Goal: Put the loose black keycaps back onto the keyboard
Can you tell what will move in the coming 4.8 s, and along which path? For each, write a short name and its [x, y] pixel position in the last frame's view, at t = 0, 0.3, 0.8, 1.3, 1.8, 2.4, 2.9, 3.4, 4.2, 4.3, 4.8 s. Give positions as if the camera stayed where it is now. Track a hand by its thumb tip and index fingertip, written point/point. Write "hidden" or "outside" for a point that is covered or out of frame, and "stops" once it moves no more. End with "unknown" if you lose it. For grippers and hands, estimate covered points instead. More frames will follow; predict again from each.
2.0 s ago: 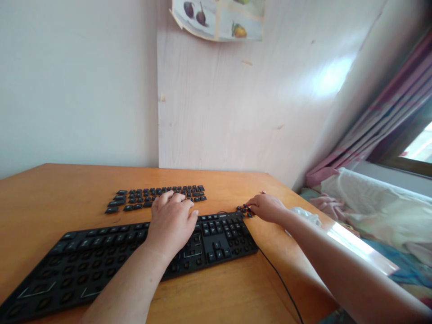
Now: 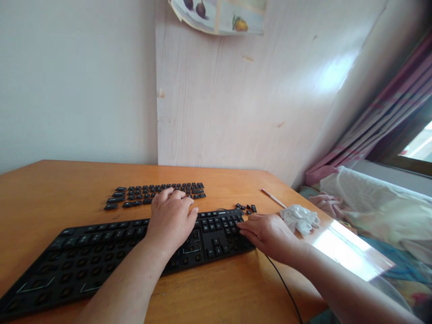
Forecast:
small black keycap: [238, 205] [238, 205] [238, 205] [238, 205] [238, 205] [237, 204] [237, 203] [237, 204] [232, 235] stops
right hand: [245, 232]/[240, 232] [250, 240]/[239, 228] [252, 241]/[239, 228] [255, 242]/[243, 236] [252, 209]/[244, 208] [241, 206]/[241, 207] [237, 202]/[237, 203] [238, 206]/[239, 205] [236, 239]/[234, 238] [235, 243]/[235, 243] [240, 245]/[236, 243]

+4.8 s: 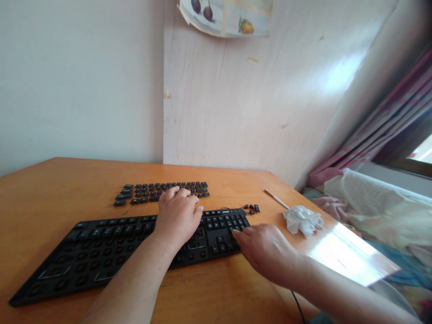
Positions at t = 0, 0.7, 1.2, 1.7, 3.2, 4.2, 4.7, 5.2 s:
small black keycap: [246, 206] [246, 206] [246, 206] [246, 206] [243, 231] [240, 237] stops
right hand: [243, 243]/[239, 242] [251, 249]/[237, 236] [253, 228]/[243, 225] [249, 204]/[248, 203] [247, 236]/[243, 233] [245, 239]/[249, 245] [251, 242]/[249, 250] [259, 204]/[255, 204]

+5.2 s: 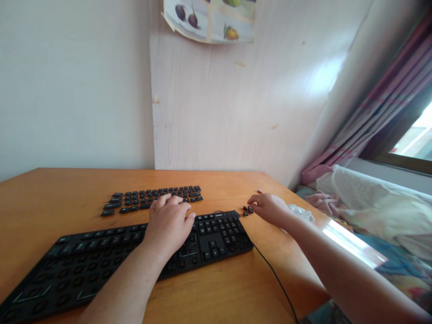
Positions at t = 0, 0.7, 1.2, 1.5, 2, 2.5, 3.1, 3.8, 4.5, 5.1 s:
small black keycap: [245, 208] [245, 208] [243, 209] [241, 206] [238, 234] [241, 232] [242, 236] [240, 237] stops
right hand: [252, 205]/[249, 206] [252, 206]/[248, 207] [242, 210]/[245, 210] [241, 205]/[244, 208] [238, 236]/[244, 237] [246, 236]/[243, 237] [246, 240]/[243, 238] [245, 240]/[242, 240] [257, 214]/[251, 215] [250, 204]/[242, 200]

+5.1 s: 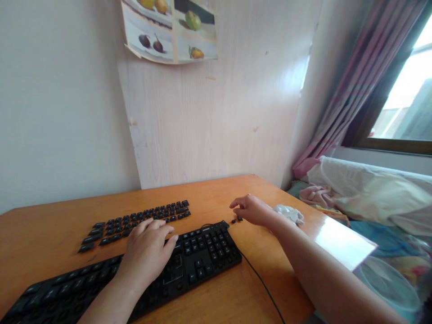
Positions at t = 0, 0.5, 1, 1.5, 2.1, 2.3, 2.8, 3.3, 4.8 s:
long black keycap: [240, 218] [240, 218] [239, 217] [240, 216] [240, 215] [240, 215] [239, 213] [235, 247] [235, 249]
left hand: [174, 236]/[173, 232] [176, 237]/[174, 233] [176, 238]/[173, 234] [176, 238]/[174, 234] [176, 238]/[174, 233] [176, 239]/[174, 233] [177, 239]/[173, 234] [180, 238]/[175, 234] [185, 238]/[178, 238]
right hand: [238, 212]/[231, 209] [242, 213]/[238, 212] [240, 221]/[237, 222] [245, 214]/[242, 211] [243, 219]/[240, 213] [242, 219]/[240, 214] [240, 217]/[239, 212] [242, 253]/[233, 244] [263, 273]/[235, 245]

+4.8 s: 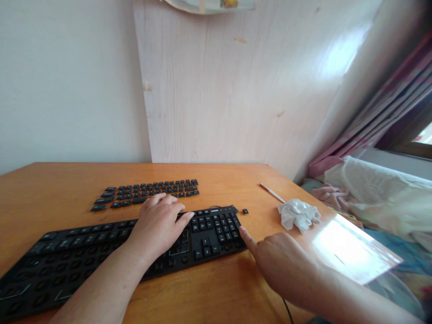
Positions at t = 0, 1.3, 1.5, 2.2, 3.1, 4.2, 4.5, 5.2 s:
wide black keycap: hidden [234, 208] [235, 205] [232, 205] [229, 242] [227, 246] [229, 245] [229, 249]
right hand: [269, 262]/[242, 231] [238, 210]/[232, 204] [240, 208]/[234, 200] [234, 209]/[234, 206] [233, 250]/[228, 244] [233, 251]/[227, 250] [233, 251]/[229, 250] [235, 251]/[236, 263]

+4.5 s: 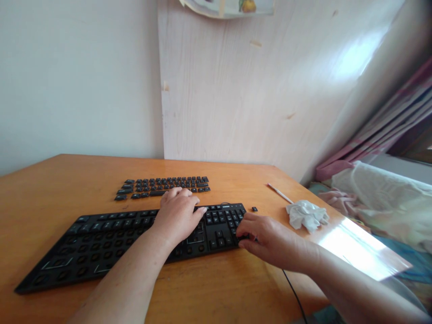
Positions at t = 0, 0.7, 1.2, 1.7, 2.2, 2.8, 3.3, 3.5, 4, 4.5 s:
small black keycap: [254, 209] [254, 209] [254, 209] [254, 209] [254, 209] [256, 208] [253, 234] [255, 235] [252, 236] [250, 234]
left hand: [205, 209]/[199, 208] [207, 207]/[203, 204] [225, 228]/[235, 232] [226, 238]/[238, 247] [212, 212]/[217, 215] [214, 212]/[214, 217] [215, 212]/[214, 215] [215, 212]/[212, 216] stops
right hand: [245, 243]/[241, 243] [247, 244]/[247, 254] [250, 249]/[241, 253] [249, 253]/[240, 254] [265, 210]/[258, 206] [258, 209]/[256, 211] [255, 240]/[250, 237] [256, 239]/[253, 240] [254, 238]/[256, 244] [253, 237]/[253, 240]

